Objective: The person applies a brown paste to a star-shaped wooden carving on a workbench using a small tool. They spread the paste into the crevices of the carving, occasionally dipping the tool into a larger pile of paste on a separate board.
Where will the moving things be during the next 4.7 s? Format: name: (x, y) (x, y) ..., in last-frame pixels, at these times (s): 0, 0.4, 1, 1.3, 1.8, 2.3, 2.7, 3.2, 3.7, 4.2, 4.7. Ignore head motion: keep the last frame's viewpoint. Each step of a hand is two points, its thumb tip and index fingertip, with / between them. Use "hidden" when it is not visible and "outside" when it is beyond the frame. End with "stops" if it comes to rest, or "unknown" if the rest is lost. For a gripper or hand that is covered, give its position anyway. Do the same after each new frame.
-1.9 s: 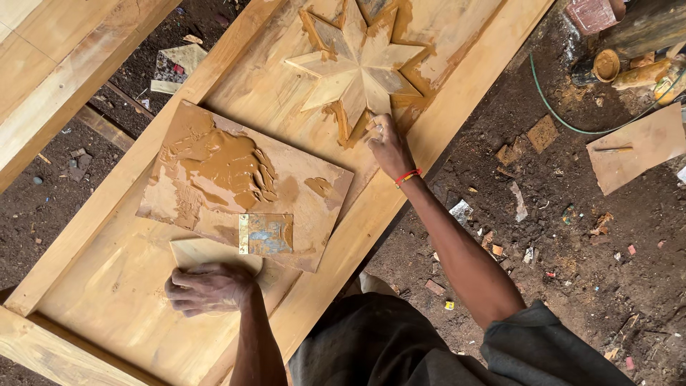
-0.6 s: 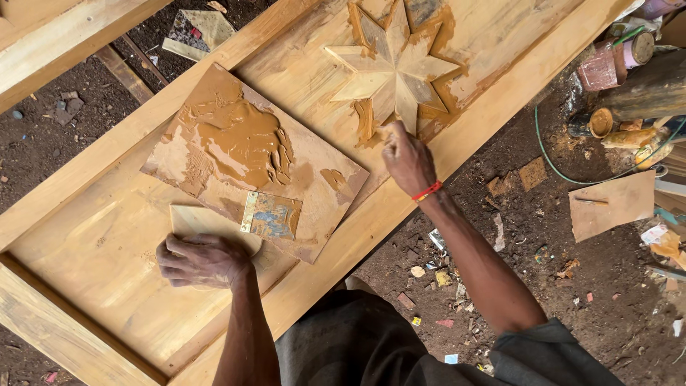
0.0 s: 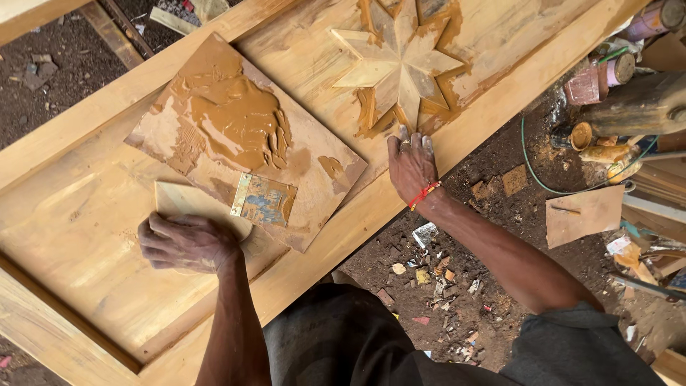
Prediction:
right hand: (401, 157)/(399, 146) (403, 151)/(405, 145) (329, 177)/(313, 156) (312, 178)/(300, 165) (349, 162)/(343, 152) (422, 161)/(414, 137) (412, 167)/(409, 147) (415, 167)/(412, 137) (407, 157)/(404, 136) (349, 134)/(349, 110) (360, 138)/(363, 126)

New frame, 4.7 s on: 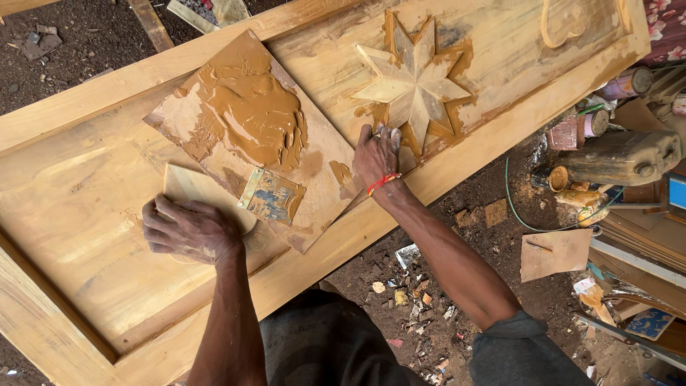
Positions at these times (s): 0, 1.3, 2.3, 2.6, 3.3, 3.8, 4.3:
right hand: (368, 146)/(372, 136) (394, 147)/(397, 146) (425, 140)/(425, 134) (401, 161)/(410, 134) (390, 170)/(412, 145) (396, 135)/(406, 133) (327, 165)/(321, 136)

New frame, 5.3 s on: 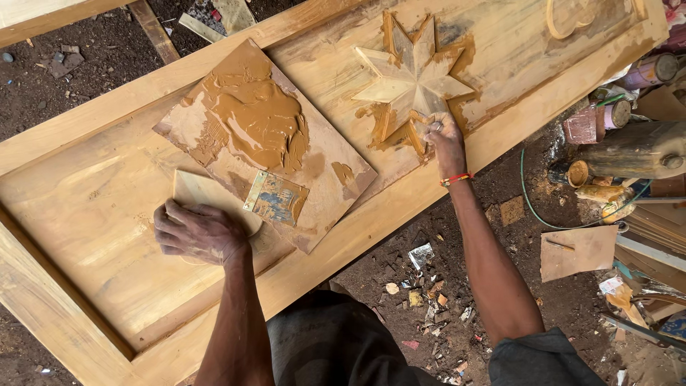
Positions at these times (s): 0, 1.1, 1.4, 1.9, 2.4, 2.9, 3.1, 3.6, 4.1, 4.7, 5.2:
right hand: (430, 132)/(433, 118) (419, 136)/(421, 130) (405, 127)/(406, 112) (409, 139)/(401, 101) (409, 135)/(400, 109) (412, 132)/(407, 102) (408, 133)/(398, 113) (418, 115)/(415, 85) (413, 120)/(410, 111) (420, 145)/(415, 129) (321, 178)/(297, 153)

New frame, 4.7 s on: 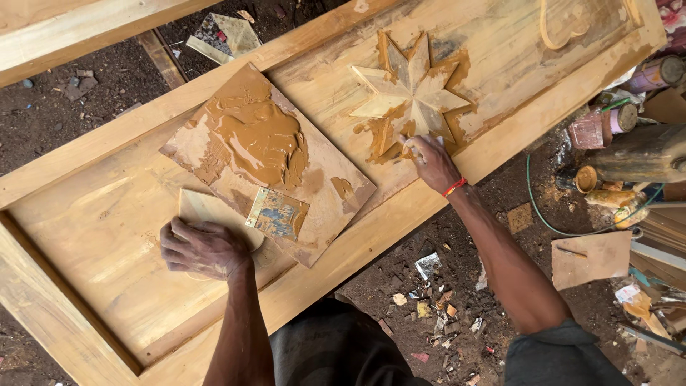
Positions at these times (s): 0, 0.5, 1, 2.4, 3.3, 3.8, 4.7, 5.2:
left hand: (196, 221)/(179, 218) (192, 221)/(178, 217) (190, 219)/(179, 217) (192, 225)/(181, 220) (192, 208)/(189, 210) (198, 206)/(195, 209) (200, 220)/(188, 218) (203, 216)/(191, 214)
right hand: (422, 157)/(416, 141) (321, 190)/(298, 166) (398, 148)/(402, 132) (442, 170)/(444, 157) (417, 157)/(422, 141) (433, 169)/(439, 159) (393, 108)/(393, 87) (349, 125)/(345, 116)

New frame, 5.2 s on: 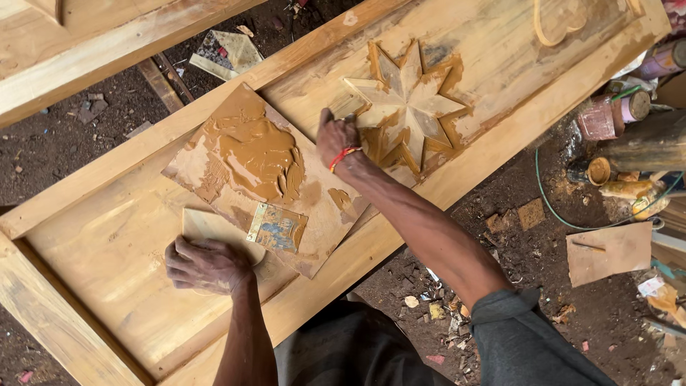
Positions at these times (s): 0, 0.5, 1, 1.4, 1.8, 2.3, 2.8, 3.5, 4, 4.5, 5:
left hand: (195, 238)/(183, 238) (193, 241)/(183, 239) (194, 240)/(180, 238) (194, 240)/(179, 237) (199, 244)/(183, 239) (202, 244)/(185, 238) (206, 247)/(187, 240) stops
right hand: (336, 132)/(332, 123) (347, 117)/(347, 105) (355, 140)/(347, 128) (387, 155)/(370, 133) (397, 151)/(393, 132) (376, 149)/(374, 140) (406, 115)/(402, 105) (371, 116)/(369, 99) (365, 121)/(362, 107) (366, 117)/(364, 105) (369, 147)/(363, 121)

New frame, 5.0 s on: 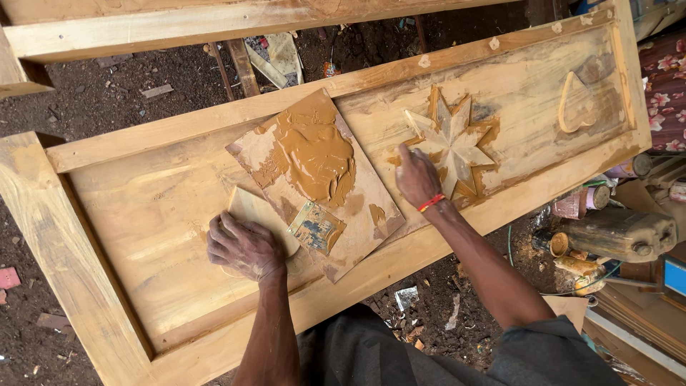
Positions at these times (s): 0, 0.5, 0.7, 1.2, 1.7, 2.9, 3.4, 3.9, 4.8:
left hand: (240, 223)/(225, 213) (242, 221)/(227, 211) (244, 221)/(229, 212) (245, 220)/(231, 211) (247, 220)/(230, 210) (247, 219)/(230, 209) (246, 220)/(230, 210) (248, 223)/(231, 213) (258, 234)/(246, 227)
right hand: (401, 167)/(401, 143) (433, 150)/(433, 132) (426, 158)/(424, 141) (410, 157)/(410, 134) (407, 143)/(401, 129) (446, 142)/(450, 127) (435, 151)/(436, 139) (435, 139)/(423, 122) (411, 148)/(400, 140)

